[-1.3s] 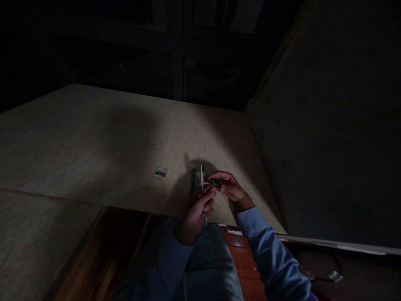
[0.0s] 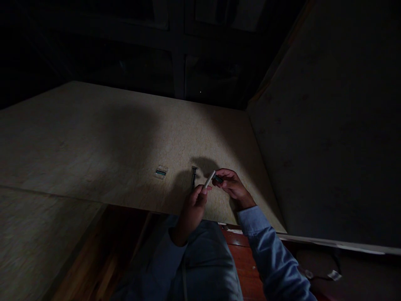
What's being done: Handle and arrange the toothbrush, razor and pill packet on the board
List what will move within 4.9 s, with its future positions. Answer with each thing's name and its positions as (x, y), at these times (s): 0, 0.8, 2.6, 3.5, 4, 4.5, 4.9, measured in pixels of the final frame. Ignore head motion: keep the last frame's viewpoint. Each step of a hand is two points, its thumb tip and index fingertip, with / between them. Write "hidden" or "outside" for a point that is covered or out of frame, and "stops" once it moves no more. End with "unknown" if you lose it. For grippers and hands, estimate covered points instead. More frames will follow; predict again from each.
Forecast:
white toothbrush: hidden (208, 185) (194, 177) (182, 179) (183, 179) (185, 181) (181, 179)
dark razor cartridge with green strip: (217, 180) (218, 180) (221, 174) (219, 177) (220, 203) (234, 203) (233, 204)
right hand: (220, 186)/(215, 175) (223, 186)/(216, 175) (225, 179)/(218, 170) (221, 185)/(220, 177) (224, 208)/(220, 203) (238, 208)/(234, 201) (238, 211)/(234, 203)

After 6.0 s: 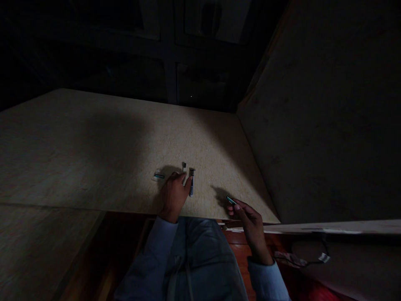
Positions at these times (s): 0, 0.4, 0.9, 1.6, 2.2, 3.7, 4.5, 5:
white toothbrush: (182, 175) (184, 170) (183, 177) (183, 180) (183, 180) (254, 190) (252, 189) (250, 190)
dark razor cartridge with green strip: (231, 201) (231, 201) (240, 199) (266, 195) (267, 195) (266, 194) (262, 194) (260, 194)
left hand: (191, 177)/(188, 176) (196, 181)/(195, 176) (184, 181)/(186, 179) (182, 185)/(182, 182) (183, 187)/(182, 187) (256, 198)/(255, 198) (257, 199)/(255, 200) (257, 200)/(253, 201)
right hand: (236, 205)/(231, 201) (235, 206)/(231, 201) (246, 203)/(240, 199) (267, 199)/(267, 203) (266, 202)/(269, 203) (266, 200)/(265, 201) (265, 201)/(265, 202) (264, 201)/(265, 199)

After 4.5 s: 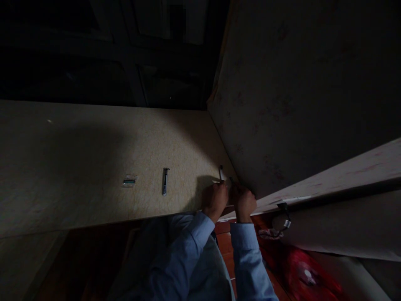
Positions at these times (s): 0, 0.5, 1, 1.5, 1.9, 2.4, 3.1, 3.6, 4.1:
dark razor cartridge with green strip: (129, 181) (129, 181) (129, 181) (129, 181) (129, 181) (129, 181) (136, 185) (133, 181) (143, 186)
left hand: (226, 186)/(226, 188) (226, 187)/(224, 189) (226, 189)/(225, 188) (209, 197)/(212, 191) (139, 187)/(133, 181) (134, 187)/(124, 181) (131, 187)/(139, 183) (129, 182)/(134, 182) (142, 189)/(145, 186)
right hand: (235, 187)/(236, 188) (234, 187)/(235, 185) (234, 187)/(235, 186) (236, 189)/(234, 187) (195, 197)/(192, 194) (168, 191)/(167, 191) (169, 191)/(168, 191) (170, 192)/(167, 192) (170, 191)/(168, 189)

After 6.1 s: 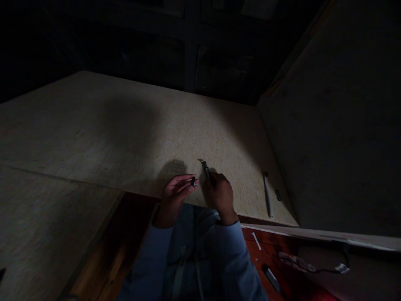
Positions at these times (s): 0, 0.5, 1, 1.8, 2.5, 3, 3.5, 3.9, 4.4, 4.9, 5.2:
black and silver razor handle: (207, 172) (227, 181) (218, 187) (213, 191) (218, 193) (218, 194) (218, 194) (218, 193) (216, 190) stops
dark razor cartridge with green strip: (193, 181) (195, 183) (199, 185) (203, 187) (208, 189) stops
left hand: (195, 186)/(191, 177) (197, 189)/(192, 180) (198, 188)/(196, 182) (203, 192)/(199, 181) (208, 197)/(202, 185) stops
right hand: (208, 180)/(206, 176) (228, 181)/(221, 179) (218, 189)/(215, 186) (213, 193)/(211, 187) (210, 197)/(211, 188) (209, 195)/(209, 187) (209, 196)/(209, 187) (210, 195)/(211, 186) (216, 192)/(211, 183) (216, 194)/(212, 187) (215, 196)/(214, 189)

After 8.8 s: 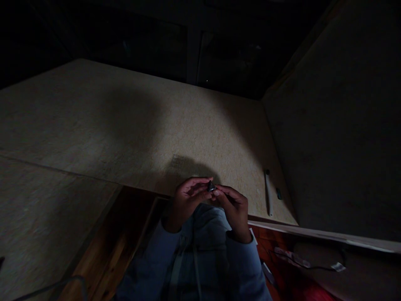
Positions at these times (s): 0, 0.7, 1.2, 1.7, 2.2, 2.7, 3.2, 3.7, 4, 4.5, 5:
black and silver razor handle: (215, 191) (215, 190) (216, 190) (216, 191) (217, 190) (220, 188) (231, 188) (235, 189) (234, 188) (232, 188) (231, 188)
dark razor cartridge with green strip: (210, 185) (210, 184) (211, 185) (211, 186) (211, 185) (214, 180) (231, 174) (242, 172) (239, 172) (232, 171) (227, 172)
left hand: (213, 192)/(208, 183) (213, 190)/(208, 180) (212, 190)/(210, 181) (212, 189)/(210, 182) (213, 190)/(209, 183) (208, 184)/(206, 180) (206, 181)/(205, 180) (207, 185)/(208, 184) stops
right hand: (214, 193)/(212, 189) (217, 190)/(214, 187) (218, 190)/(213, 187) (218, 190)/(214, 187) (219, 190)/(215, 187) (222, 189)/(217, 187) (233, 184)/(229, 183) (238, 183)/(232, 182) (238, 183)/(232, 183) (235, 183)/(232, 183) (229, 186)/(231, 182)

